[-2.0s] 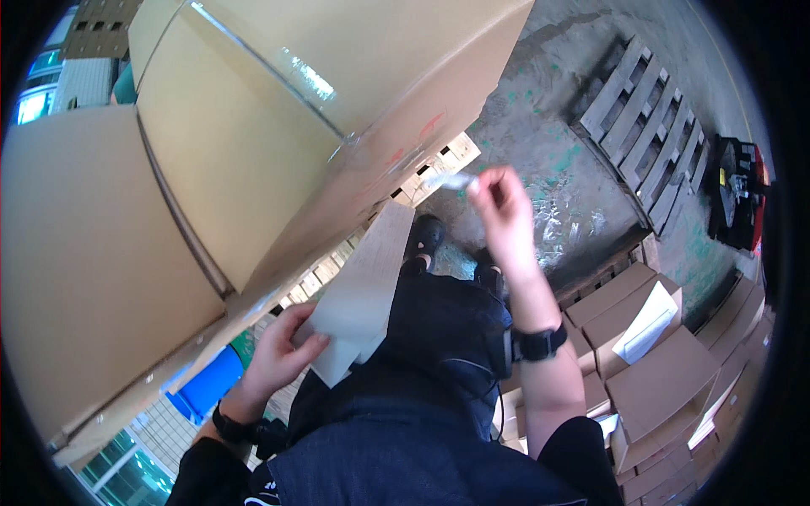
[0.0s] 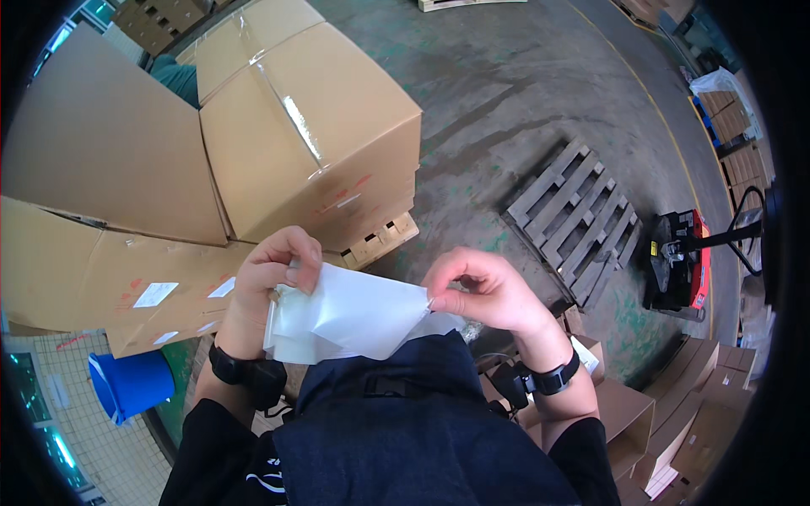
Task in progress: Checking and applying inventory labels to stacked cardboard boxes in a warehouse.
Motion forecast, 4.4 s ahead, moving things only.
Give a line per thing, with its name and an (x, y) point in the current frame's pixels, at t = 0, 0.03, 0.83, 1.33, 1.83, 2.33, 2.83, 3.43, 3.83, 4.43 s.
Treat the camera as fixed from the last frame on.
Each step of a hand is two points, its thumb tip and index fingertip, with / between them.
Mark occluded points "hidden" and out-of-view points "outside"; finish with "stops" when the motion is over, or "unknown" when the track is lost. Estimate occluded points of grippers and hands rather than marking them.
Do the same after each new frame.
long white strip of labels: (354, 314) (353, 314) (297, 308) (309, 284) (369, 301) (354, 255) (351, 245) (359, 290) (473, 110) (530, 37)
white printed label: hidden hidden (331, 289) (448, 230) (381, 234) (359, 209) (350, 204) (326, 162) hidden hidden
left hand: (288, 279)/(307, 254) (287, 283)/(308, 261) (244, 284)/(253, 288) (258, 291)/(266, 284) (380, 254)/(374, 254) (336, 221)/(341, 232) (326, 226)/(326, 232) (282, 251)/(298, 235) (333, 93)/(349, 87) (513, 27)/(510, 31)
right hand: (434, 307)/(436, 296) (430, 309)/(432, 298) (388, 285)/(394, 279) (462, 203)/(470, 184) (380, 239)/(366, 234) (386, 198)/(390, 196) (382, 196)/(386, 200) (418, 256)/(402, 260) (525, 100)/(517, 98) (515, 20)/(501, 14)

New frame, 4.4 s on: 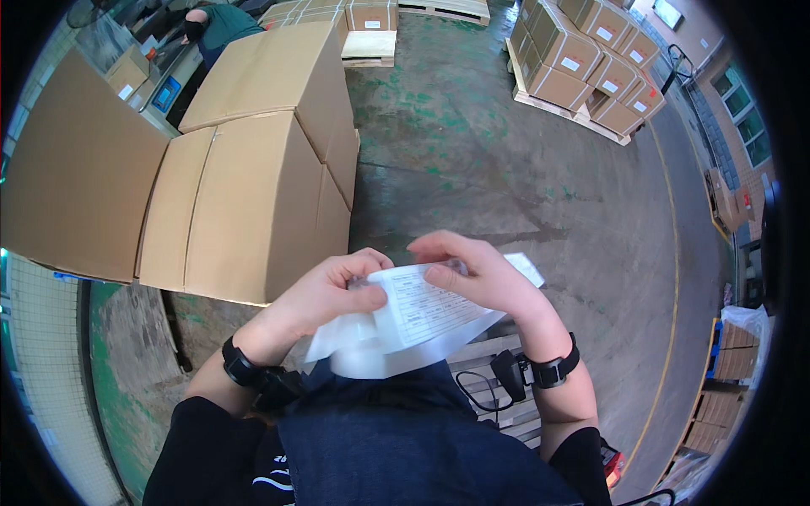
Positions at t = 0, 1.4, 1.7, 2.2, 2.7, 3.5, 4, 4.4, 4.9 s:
long white strip of labels: (411, 323) (432, 95) (412, 107) (316, 137) (324, 155) (341, 161) (350, 160) (366, 165) (402, 69)
large taped cardboard box: (234, 209) (234, 209) (234, 209) (208, 200) (215, 205) (246, 207) (248, 200) (251, 206) (251, 206)
white printed label: (430, 301) (366, 26) (359, 54) (387, 60) (412, 86) (290, 172) stops
left hand: (390, 301)/(390, 298) (422, 83)/(382, 63) (407, 99)/(378, 86) (300, 132)/(296, 128) (314, 159)/(312, 151) (336, 179)/(339, 169) (341, 178)/(342, 168) (342, 158)/(343, 145) outside
right hand: (431, 275)/(422, 252) (404, 54)/(385, 42) (377, 69)/(363, 75) (397, 76)/(392, 71) (428, 101)/(422, 96) (297, 177)/(295, 185) (288, 180)/(290, 183) (360, 173)/(345, 173) (388, 103)/(360, 121)

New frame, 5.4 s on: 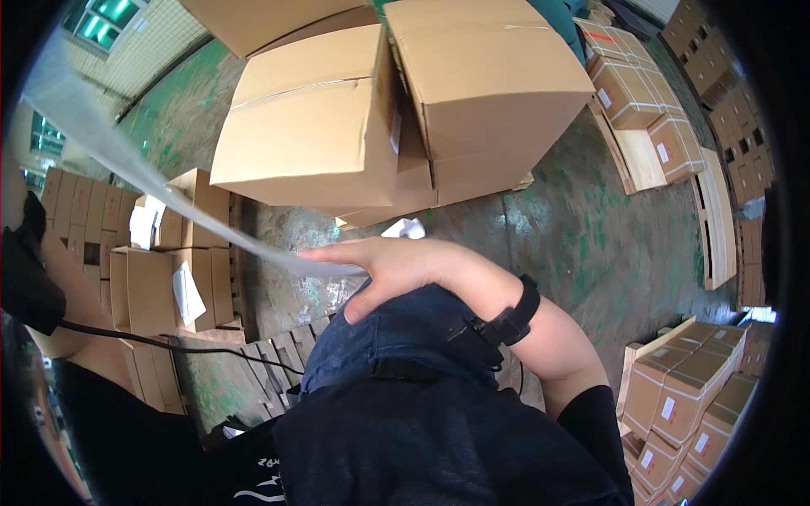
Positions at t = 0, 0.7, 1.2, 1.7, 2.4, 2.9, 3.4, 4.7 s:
long white strip of labels: (165, 192) (279, 28) outside outside (342, 83) (370, 109) (369, 69) (384, 46)
large taped cardboard box: (487, 82) (487, 82) (487, 82) (487, 82) (487, 82) (487, 82) (487, 82) (475, 71)
left hand: (69, 208)/(90, 210) (191, 107)/(219, 106) (326, 50)/(330, 36) outside (284, 177)/(281, 177) (391, 198)/(374, 193) (429, 165)/(414, 124) (422, 121)/(426, 86)

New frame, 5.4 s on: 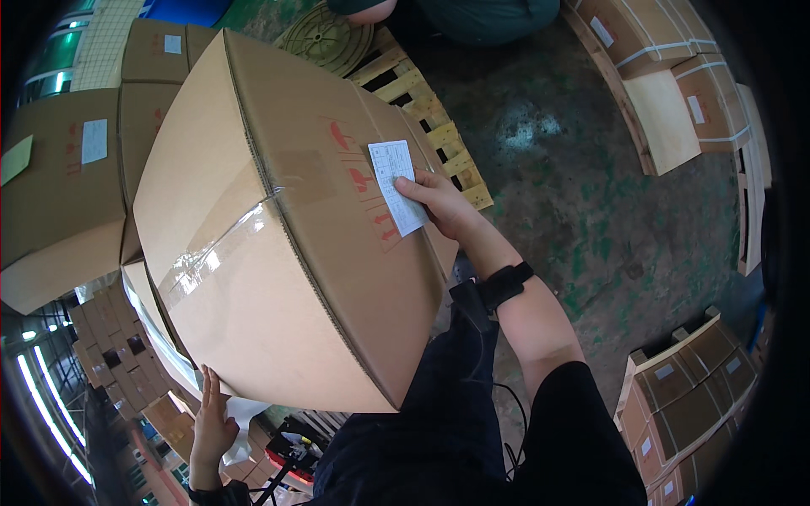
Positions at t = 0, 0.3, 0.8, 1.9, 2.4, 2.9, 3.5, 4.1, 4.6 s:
long white strip of labels: (171, 354) (160, 343) (167, 345) (179, 445) (150, 465) (140, 443) (131, 420) (127, 389) (203, 339)
large taped cardboard box: (285, 240) (289, 233) (285, 220) (197, 302) stops
white printed label: hidden hidden hidden hidden hidden (165, 495) (115, 465) (131, 435) (274, 337)
left hand: (226, 420)/(209, 367) (227, 418)/(211, 367) (244, 399)/(219, 362) (204, 481)/(201, 483) (179, 494)/(173, 487) (177, 470)/(167, 463) (146, 446)/(146, 434) (146, 414)/(150, 403) (169, 361)/(172, 351)
right hand: (399, 179)/(389, 182) (392, 182)/(408, 166) (481, 366)/(471, 285) (165, 465)/(149, 425) (183, 474)/(175, 462) (177, 468)/(171, 467) (120, 465)/(107, 455) (153, 426)/(142, 410) (309, 337)/(318, 328)

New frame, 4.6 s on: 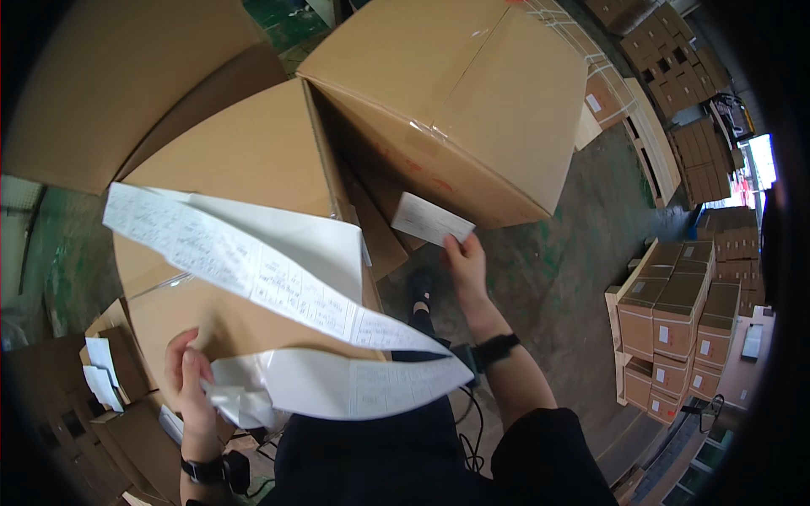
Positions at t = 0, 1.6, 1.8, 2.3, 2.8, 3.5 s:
long white strip of labels: (278, 285) (262, 305) (286, 284) (172, 333) (201, 292) (211, 260)
white printed label: (432, 221) (405, 178) (405, 178) (405, 178) (405, 178) hidden
crumpled white backing paper: hidden hidden hidden (171, 451) (242, 428) (177, 414)
left hand: (190, 350)/(195, 332) (185, 363)/(190, 354) (175, 335)/(188, 326) (87, 403)/(81, 375) (241, 381)/(218, 357) (112, 398)/(131, 403)
right hand: (448, 235)/(449, 228) (412, 218)/(413, 209) (436, 287)/(420, 282) (299, 388)/(256, 356) (266, 366)/(270, 348) (238, 253)/(234, 218)

